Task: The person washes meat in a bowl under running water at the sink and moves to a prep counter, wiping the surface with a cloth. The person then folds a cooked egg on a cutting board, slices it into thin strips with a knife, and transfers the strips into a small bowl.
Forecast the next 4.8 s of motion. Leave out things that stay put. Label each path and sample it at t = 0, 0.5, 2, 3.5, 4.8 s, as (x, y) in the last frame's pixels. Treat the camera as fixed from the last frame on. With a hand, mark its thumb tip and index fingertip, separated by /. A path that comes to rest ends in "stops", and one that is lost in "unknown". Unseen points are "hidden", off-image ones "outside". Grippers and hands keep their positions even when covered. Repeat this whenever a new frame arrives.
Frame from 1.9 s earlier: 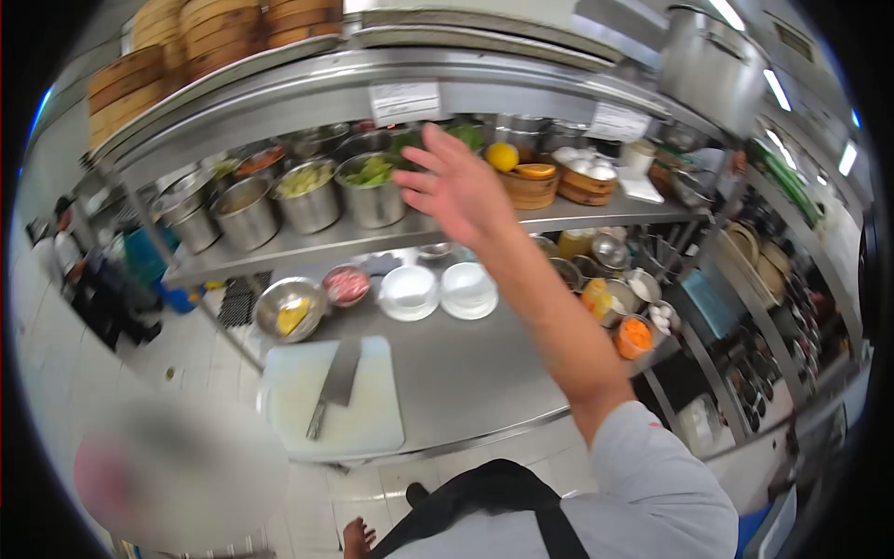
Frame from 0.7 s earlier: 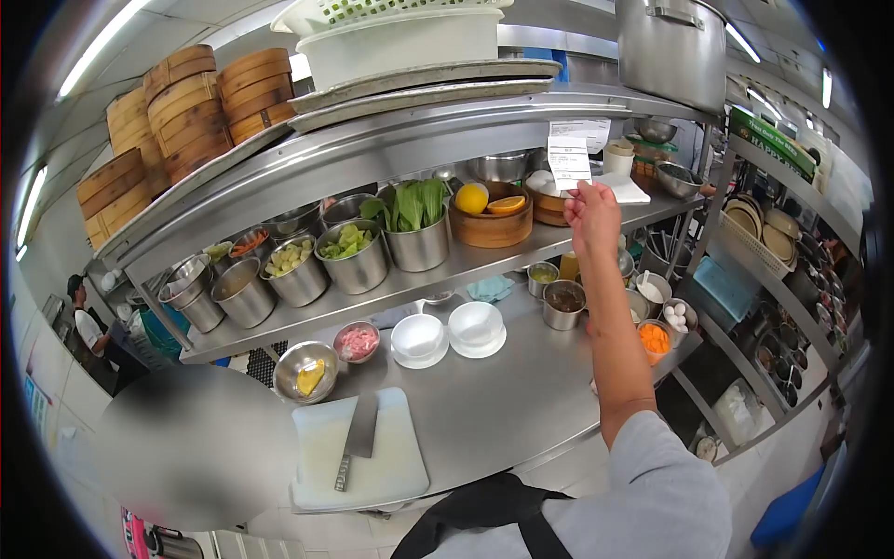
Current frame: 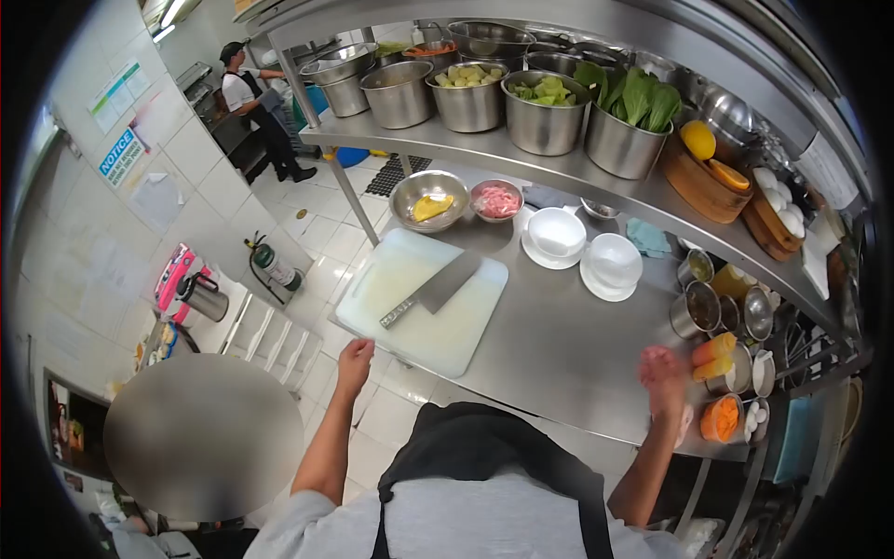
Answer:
steel cleaver: (439, 288) (439, 288) (439, 288) (461, 295) (461, 292)
yellow cooked egg omelette: (432, 207) (432, 207) (440, 205) (436, 208) (399, 289)
left hand: (372, 346)/(370, 342) (396, 318)/(390, 315) (433, 216)/(428, 204) (430, 203)/(428, 201) (372, 299)/(378, 288)
right hand: (656, 350)/(652, 350) (601, 390)/(601, 387) (480, 349)/(504, 343) (448, 339)/(460, 331) (428, 324)/(436, 310)

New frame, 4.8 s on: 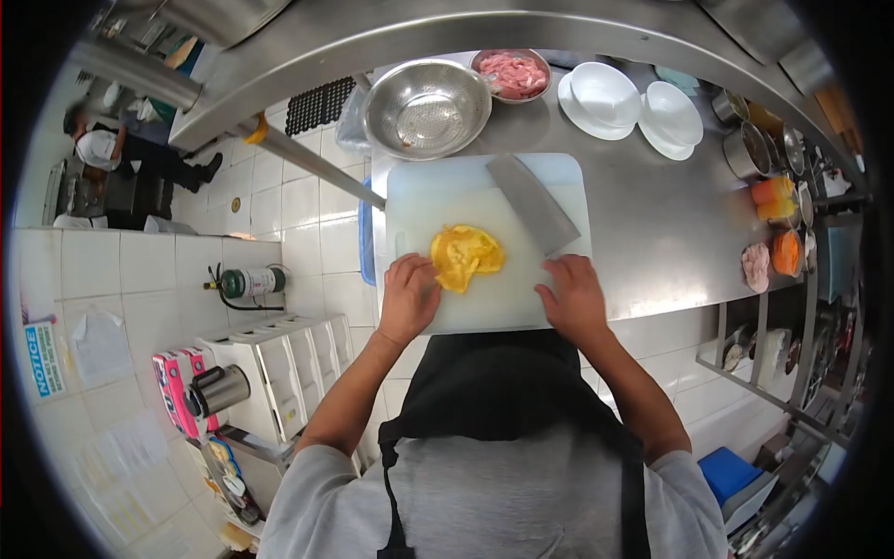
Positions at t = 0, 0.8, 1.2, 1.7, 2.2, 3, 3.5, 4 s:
left hand: (435, 288)/(439, 272) (433, 257)/(428, 254) (429, 280)/(426, 275) (429, 272)/(426, 266) (449, 277)/(446, 254) (447, 281)/(447, 272) (452, 271)/(446, 259) (454, 253)/(450, 236)
right hand: (542, 288)/(548, 267) (456, 277)/(465, 253) (482, 275)/(478, 270) (501, 262)/(500, 257) (477, 266)/(473, 254) (475, 279)/(475, 268) (479, 265)/(477, 253) (487, 252)/(482, 238)

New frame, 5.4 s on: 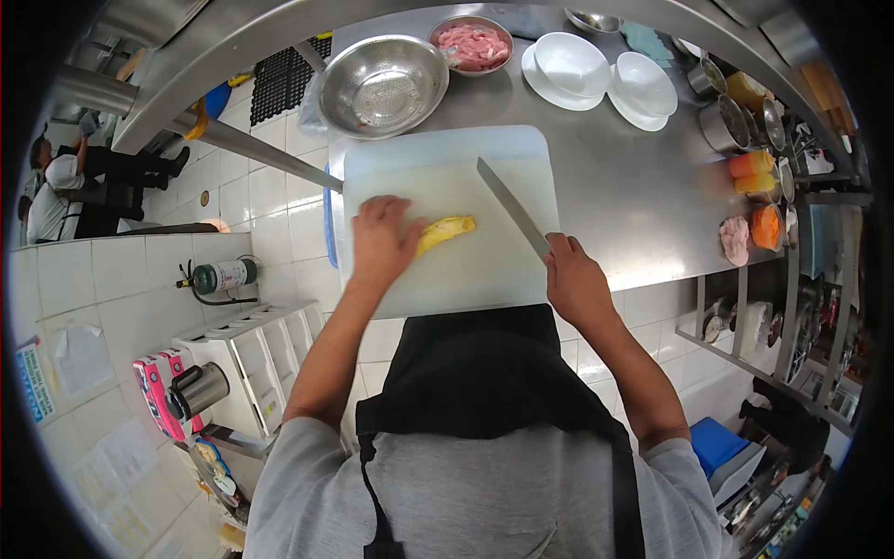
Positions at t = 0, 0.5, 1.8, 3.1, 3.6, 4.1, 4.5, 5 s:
steel cleaver: (518, 214) (482, 231) (469, 235) (445, 243) (434, 244) (425, 246) (425, 249) (419, 251)
yellow cooked egg omelette: (440, 232) (431, 238) (456, 224) (447, 229) (444, 230) stops
left hand: (418, 225)/(409, 206) (348, 244)/(342, 227) (437, 246)/(452, 229) (415, 253)/(427, 237) (411, 255)/(416, 239) (407, 256)/(411, 244) (407, 260)/(413, 250) (401, 262)/(404, 252)
right hand: (555, 262)/(557, 251) (537, 281)/(534, 268) (523, 279)/(520, 269) (502, 279)/(498, 268) (494, 279)/(489, 269) (492, 280)/(485, 268) (488, 278)/(481, 267) (485, 282)/(477, 270)

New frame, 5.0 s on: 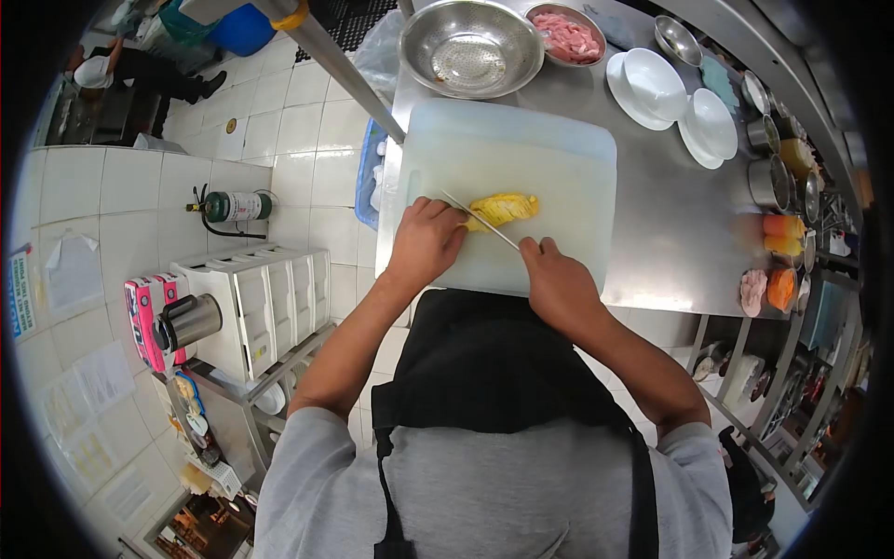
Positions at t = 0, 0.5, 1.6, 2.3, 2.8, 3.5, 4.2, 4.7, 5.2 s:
steel cleaver: (487, 224) (480, 227) (466, 237) (470, 242) (554, 202) (576, 198) (559, 208) (547, 220) (535, 226)
yellow cooked egg omelette: (500, 211) (495, 211) (492, 213) (488, 215) (488, 215) (506, 209) (500, 215) (483, 221) (483, 221)
left hand: (458, 230)/(464, 220) (452, 239)/(458, 225) (443, 243)/(443, 234) (363, 282)/(353, 270) (402, 280)/(386, 258) (506, 229)/(486, 199) (495, 237)/(478, 202) (414, 281)/(386, 259) (395, 387)/(379, 386)
right hand: (540, 271)/(535, 257) (540, 276)/(529, 258) (530, 280)/(518, 264) (523, 275)/(520, 260) (586, 252)/(590, 229) (608, 244)/(606, 218) (605, 246)/(596, 223) (593, 258)/(588, 241) (582, 265)/(582, 251)

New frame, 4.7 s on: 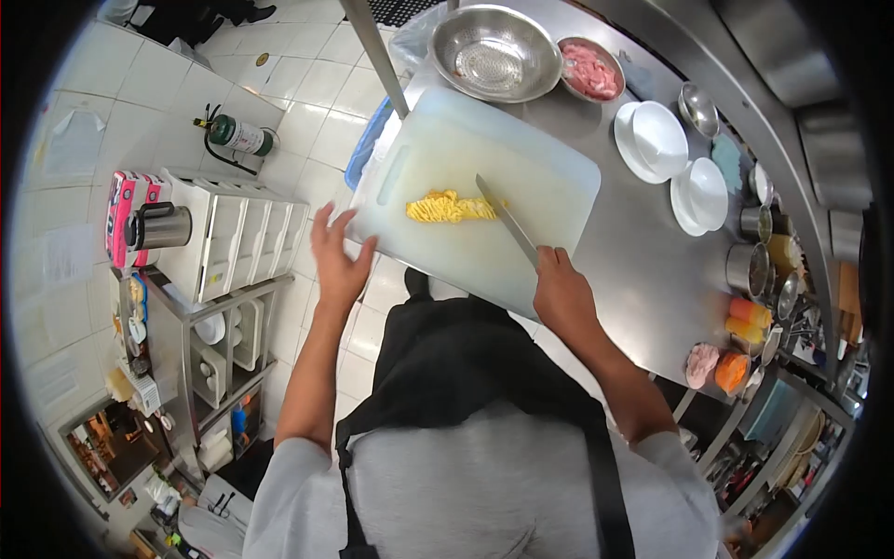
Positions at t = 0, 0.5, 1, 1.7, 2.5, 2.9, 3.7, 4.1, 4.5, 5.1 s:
steel cleaver: (510, 224) (510, 222) (507, 220) (488, 216) (480, 220) (474, 212) (465, 215) (454, 225) (501, 221) (549, 201)
left hand: (372, 243)/(353, 214) (329, 349)/(315, 343) (320, 332)/(312, 331) (315, 340)/(309, 339) (312, 341)/(308, 341) (309, 343)/(305, 342) (310, 358)/(307, 358) (308, 355)/(306, 355) (312, 337)/(310, 333) (340, 410)/(341, 409)
right hand: (543, 272)/(543, 255) (530, 275)/(534, 262) (519, 273)/(524, 262) (493, 274)/(500, 260) (475, 280)/(483, 264) (466, 275)/(474, 260) (457, 278)/(466, 264) (455, 283)/(464, 269) (503, 277)/(513, 263) (548, 268)/(553, 243)

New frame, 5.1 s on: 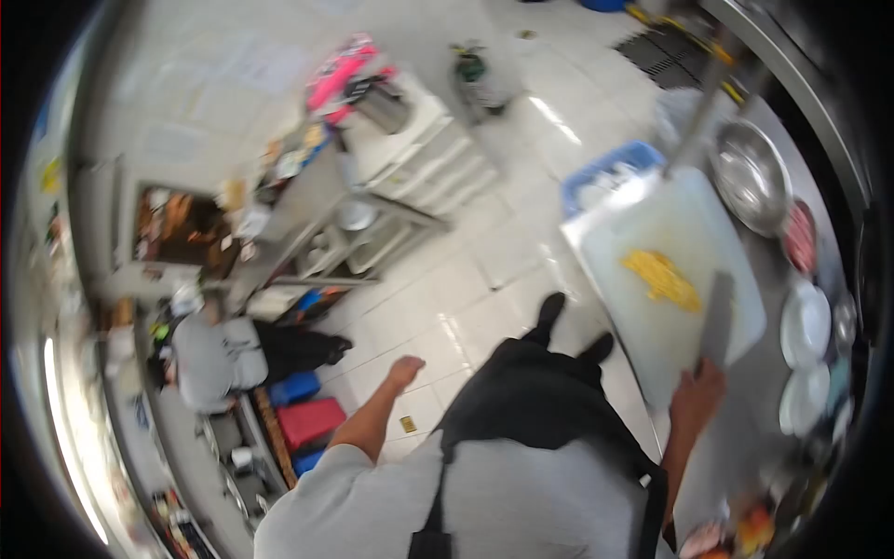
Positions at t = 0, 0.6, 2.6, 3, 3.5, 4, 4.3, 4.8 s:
small white dish: hidden hidden hidden (326, 272) (517, 299) (676, 230) (678, 238) (678, 238)
left hand: (422, 364)/(422, 363) (435, 336)/(434, 335) (317, 259)/(320, 261) (323, 268)/(323, 271) (505, 309)/(505, 298) (658, 238)/(664, 234) (622, 249)/(629, 236) (648, 277)/(650, 259)
right hand: (688, 377)/(705, 359) (618, 304)/(623, 282) (480, 308)/(485, 313) (496, 338)/(501, 344) (540, 403)/(552, 399) (604, 376)/(616, 368) (661, 351)/(677, 344) (672, 296)/(683, 280)

